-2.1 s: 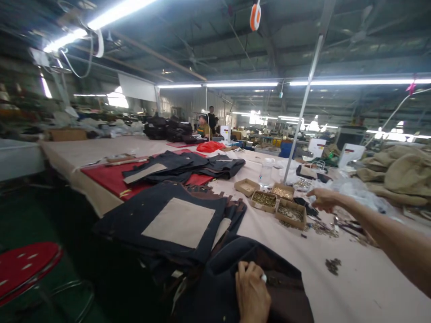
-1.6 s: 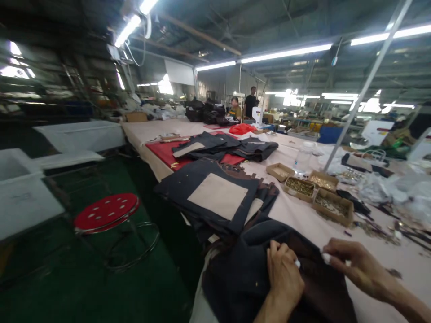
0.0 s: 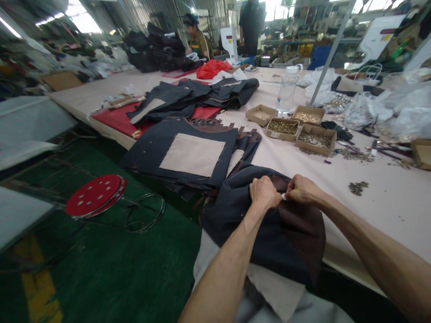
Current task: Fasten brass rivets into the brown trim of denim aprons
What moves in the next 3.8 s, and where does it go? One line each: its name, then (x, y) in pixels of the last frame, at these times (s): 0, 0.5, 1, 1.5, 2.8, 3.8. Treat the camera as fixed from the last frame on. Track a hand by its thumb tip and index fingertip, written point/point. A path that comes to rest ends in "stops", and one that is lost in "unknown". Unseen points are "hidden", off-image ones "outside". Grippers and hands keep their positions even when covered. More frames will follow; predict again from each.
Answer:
dark denim apron with brown trim: (268, 223) (269, 224) (248, 211) (249, 209) (259, 221) (246, 212)
left hand: (280, 196)/(273, 190) (278, 198)/(275, 192) (272, 211)/(273, 210) (267, 208)/(273, 202) (274, 213)/(281, 204) (265, 211)/(276, 201)
right hand: (288, 198)/(290, 197) (288, 199)/(290, 199) (283, 201)/(283, 202) (282, 202)/(281, 201) (356, 196)/(360, 200) (278, 203)/(271, 200)

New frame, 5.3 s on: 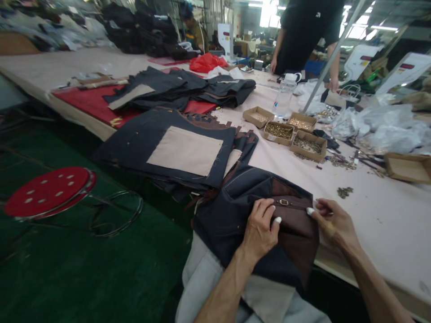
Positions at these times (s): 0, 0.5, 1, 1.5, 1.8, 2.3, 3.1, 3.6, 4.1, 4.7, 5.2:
dark denim apron with brown trim: (259, 224) (263, 226) (289, 254) (338, 190) (318, 185) (297, 197) (302, 190) (288, 192) (282, 193) (278, 193) (278, 191)
left hand: (277, 221)/(280, 212) (278, 210)/(272, 187) (279, 202)/(282, 187) unknown
right hand: (314, 211)/(318, 202) (311, 205)/(314, 206) (330, 208)/(332, 196) (361, 199)/(354, 205) (348, 169)/(340, 169) (322, 212)/(321, 206) (312, 226)/(303, 206) (311, 221)/(303, 213) (313, 223)/(312, 225) (311, 218)/(317, 224) (312, 218)/(315, 223)

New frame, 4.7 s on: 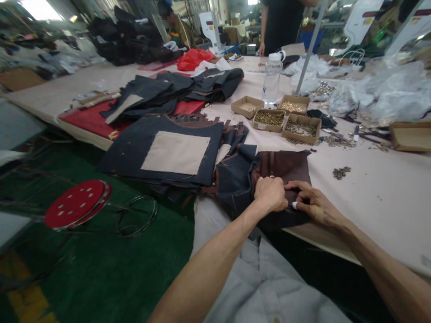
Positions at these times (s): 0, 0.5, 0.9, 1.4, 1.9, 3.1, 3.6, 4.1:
dark denim apron with brown trim: (264, 184) (264, 182) (255, 179) (252, 180) (252, 180) (258, 183) (258, 180) (251, 182)
left hand: (282, 199)/(279, 193) (285, 199)/(279, 191) (279, 199)/(285, 197) (278, 213)/(282, 202) (275, 203)/(281, 201) (272, 215)/(280, 212) (270, 210)/(281, 206) unknown
right hand: (296, 206)/(303, 211) (299, 205)/(302, 210) (325, 178)/(326, 179) (330, 173)/(327, 174) (310, 157)/(313, 161) (294, 203)/(293, 203) (292, 202)/(289, 200) (289, 196)/(283, 196)

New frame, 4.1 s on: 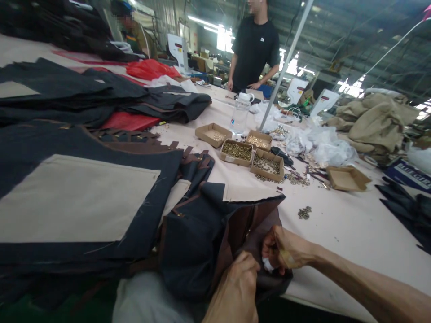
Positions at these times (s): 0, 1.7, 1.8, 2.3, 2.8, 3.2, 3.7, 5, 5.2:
dark denim apron with brown trim: (226, 244) (226, 263) (229, 264) (232, 254) (250, 254) (248, 250) (250, 256) (247, 255) (246, 255)

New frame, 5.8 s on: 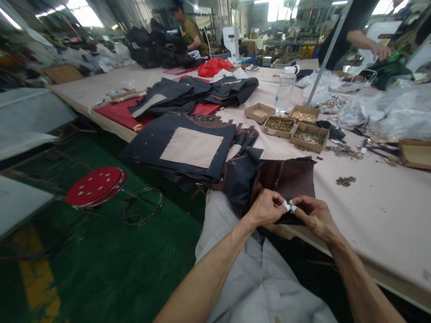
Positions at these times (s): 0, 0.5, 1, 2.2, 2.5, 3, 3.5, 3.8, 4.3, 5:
left hand: (288, 208)/(286, 208) (287, 208)/(288, 208) (283, 208)/(286, 206) (284, 209)/(284, 207) (285, 209)/(284, 207) (283, 207)/(284, 207) (283, 210)/(286, 207) (281, 209)/(285, 205) (276, 202)/(277, 197) (271, 204)/(273, 201)
right hand: (293, 209)/(292, 207) (294, 210)/(292, 208) (295, 210)/(294, 207) (298, 214)/(296, 215) (298, 214)/(297, 216) (294, 217)/(290, 210) (291, 210)/(294, 214) (289, 207)/(291, 207) (285, 210)/(281, 205) (285, 206)/(282, 205)

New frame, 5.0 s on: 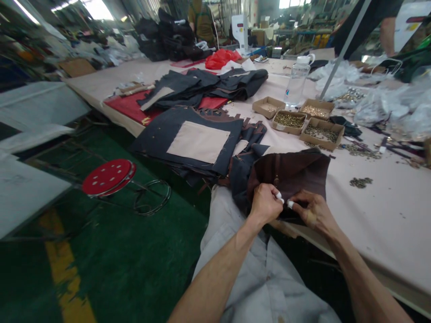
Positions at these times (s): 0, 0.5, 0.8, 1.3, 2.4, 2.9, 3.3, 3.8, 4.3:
left hand: (279, 203)/(281, 200) (277, 199)/(280, 195) (281, 200)/(281, 195) (277, 197)/(279, 189) (279, 203)/(277, 192) stops
right hand: (293, 205)/(290, 205) (293, 202)/(291, 203) (293, 201)/(292, 203) (292, 202)/(292, 203) (348, 190)/(352, 190) (288, 207)/(288, 207) (289, 205)/(287, 205) (287, 203)/(287, 202) (288, 200)/(288, 199)

